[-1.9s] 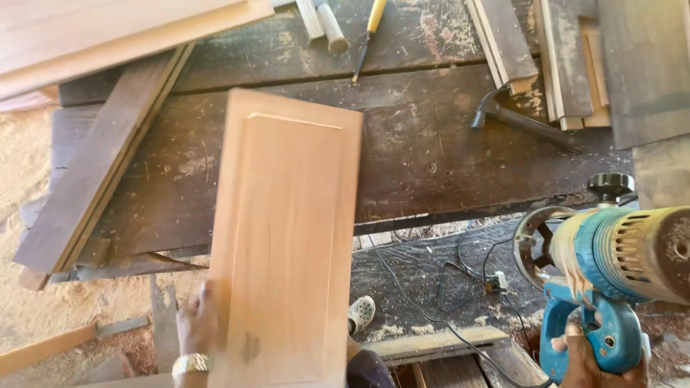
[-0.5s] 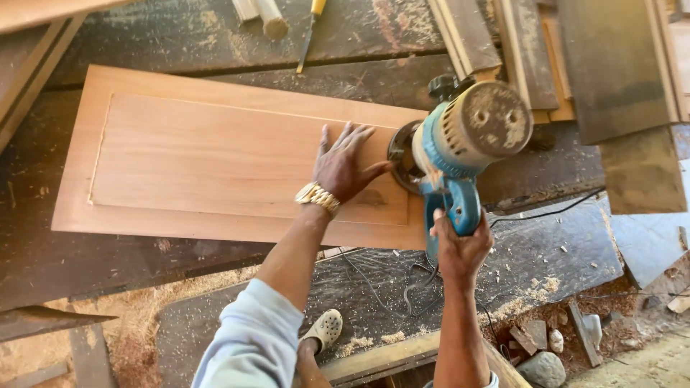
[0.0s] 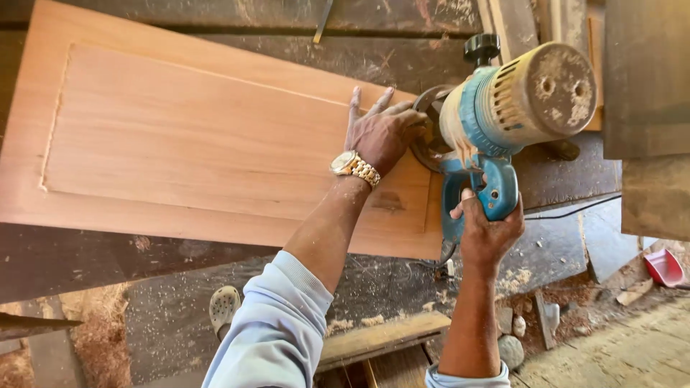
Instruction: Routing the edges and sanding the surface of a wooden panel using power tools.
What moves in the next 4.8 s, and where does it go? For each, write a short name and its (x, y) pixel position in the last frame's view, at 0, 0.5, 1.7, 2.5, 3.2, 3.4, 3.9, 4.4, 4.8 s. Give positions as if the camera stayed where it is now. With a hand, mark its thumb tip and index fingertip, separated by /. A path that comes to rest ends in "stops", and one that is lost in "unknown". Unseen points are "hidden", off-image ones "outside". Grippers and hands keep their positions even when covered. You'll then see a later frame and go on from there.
teal electric router: (501, 119) (497, 119) (494, 124) (499, 132) (485, 193) (485, 208) (487, 231) (487, 237) (508, 245)
left hand: (424, 130)/(423, 120) (423, 131)/(423, 119) (417, 131)/(422, 125) (423, 140)/(423, 133) (407, 190)/(411, 183) (403, 203)/(408, 196) (405, 226)/(411, 220) (407, 231)/(413, 221) (391, 102)/(373, 62)
right hand: (469, 191)/(484, 177) (466, 191)/(500, 171) (459, 196)/(473, 187) (458, 204)/(473, 193) (447, 259)/(455, 250) (446, 272)/(455, 263) (448, 294)/(454, 289) (450, 303)/(458, 297) (468, 317)/(477, 314)

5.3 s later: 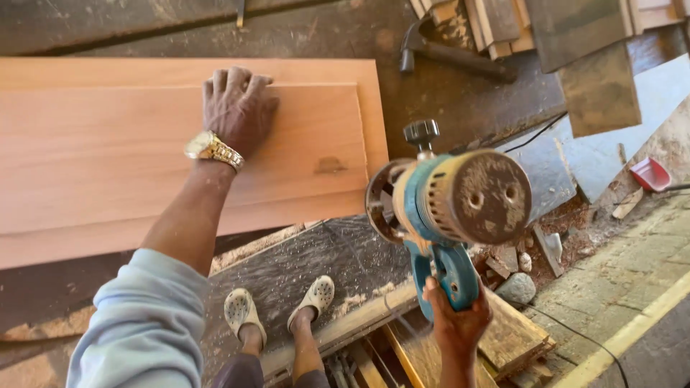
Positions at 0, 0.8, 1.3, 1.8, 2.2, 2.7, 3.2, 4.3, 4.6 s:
teal electric router: (447, 207) (455, 182) (454, 175) (450, 175) (449, 172) (445, 167) (443, 153) (431, 115) (423, 108)
left hand: (277, 102)/(268, 80) (368, 186)/(378, 171) (368, 181)/(372, 175) (363, 178)/(366, 176) (363, 176)/(366, 173) (363, 178)/(372, 173) (360, 170)/(371, 157) (340, 175)/(346, 156) (344, 181)/(345, 161)
right hand: (433, 279)/(448, 264) (417, 252)/(431, 238) (414, 249)/(433, 234) (411, 249)/(431, 231) (411, 245)/(428, 230) (413, 242)/(427, 223) (415, 228)/(426, 213) (409, 192)/(420, 176) (404, 184)/(415, 166)

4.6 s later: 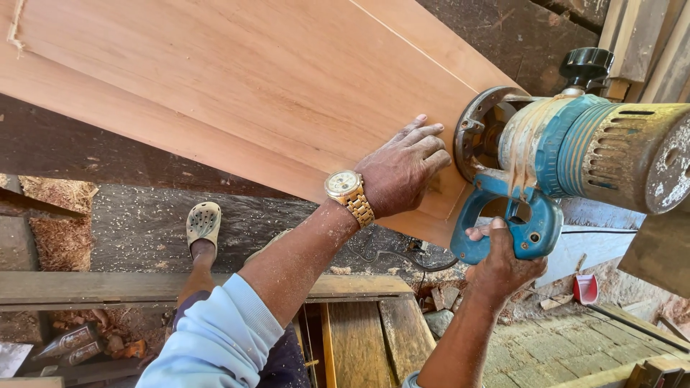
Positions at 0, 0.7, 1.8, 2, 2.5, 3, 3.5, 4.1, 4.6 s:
light wooden raised panel with a dark knot: (264, 84) (264, 84) (264, 84) (280, 65) (310, 110) (323, 126) (356, 86) (320, 59) (320, 59)
teal electric router: (574, 153) (582, 135) (588, 242) (556, 282) (539, 298) (555, 319) (570, 262) (564, 169) (548, 167)
left hand: (430, 183)/(444, 162) (427, 179)/(440, 164) (355, 102)/(371, 46) outside (264, 123)/(234, 42) (410, 203)/(437, 179) (465, 150)/(488, 116) (484, 142)/(510, 115) (481, 133)/(491, 129)
right hand: (499, 220)/(518, 206) (506, 204)/(517, 191) (515, 300)/(534, 290) (485, 332)/(503, 317) (473, 345)/(486, 339) (484, 366)/(499, 355) (488, 297)/(511, 297) (483, 207)/(502, 209) (471, 201)/(496, 203)

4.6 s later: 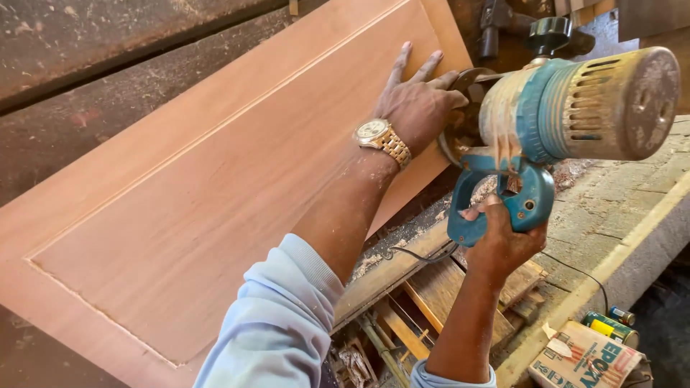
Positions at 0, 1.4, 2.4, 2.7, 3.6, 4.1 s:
teal electric router: (552, 116) (559, 121) (539, 151) (512, 165) (395, 240) (288, 309)
left hand: (456, 120)/(463, 107) (461, 117)/(470, 106) (439, 137)/(449, 131) (412, 144)/(420, 139) (315, 208)/(326, 200) (225, 266)/(238, 256)
right hand: (494, 197)/(520, 181) (493, 201)/(513, 188) (462, 231)/(484, 217) (433, 244)/(454, 230) (326, 314)/(347, 300) (228, 381)/(252, 365)

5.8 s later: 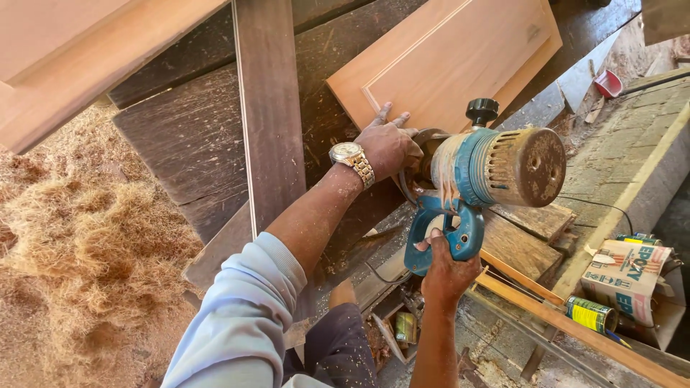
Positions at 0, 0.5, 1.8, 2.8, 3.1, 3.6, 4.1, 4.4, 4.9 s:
teal electric router: (483, 172) (482, 172) (476, 171) (496, 128) (505, 116) (524, 96) (543, 78) (558, 66) (573, 47)
left hand: (412, 159)/(419, 158) (409, 164)/(416, 157) (407, 167)/(415, 159) (430, 130)/(436, 126) (443, 117)/(448, 114) (466, 98)/(471, 96) (487, 82)/(488, 82) (499, 73)/(503, 70) (513, 58)/(517, 56)
right hand: (436, 233)/(449, 221) (434, 231)/(444, 223) (436, 224)/(457, 214) (463, 181)/(475, 170) (474, 168)/(485, 158) (496, 145)/(507, 136) (515, 127)/(526, 118) (530, 115)/(540, 106) (550, 95)/(559, 85)

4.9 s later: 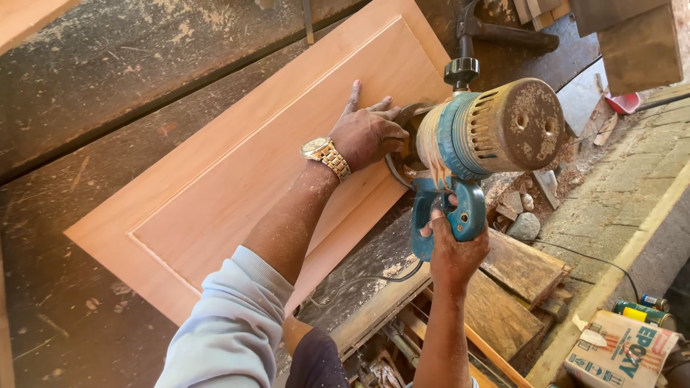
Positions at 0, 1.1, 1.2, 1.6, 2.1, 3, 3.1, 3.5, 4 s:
teal electric router: (472, 142) (524, 68) (525, 64) (582, 106) (610, 125) outside outside outside outside
left hand: (396, 148)/(405, 143) (427, 103)/(430, 100) (429, 101)/(431, 98) (392, 88)/(399, 57) (422, 72)/(419, 40) (389, 79)/(364, 37) (386, 88)/(367, 49) (385, 117)/(371, 77) (378, 121)/(361, 83)
right hand: (438, 211)/(454, 196) (469, 157)/(482, 143) (470, 154)/(483, 141) (508, 211)/(522, 197) (542, 237)/(545, 222) outside outside outside outside

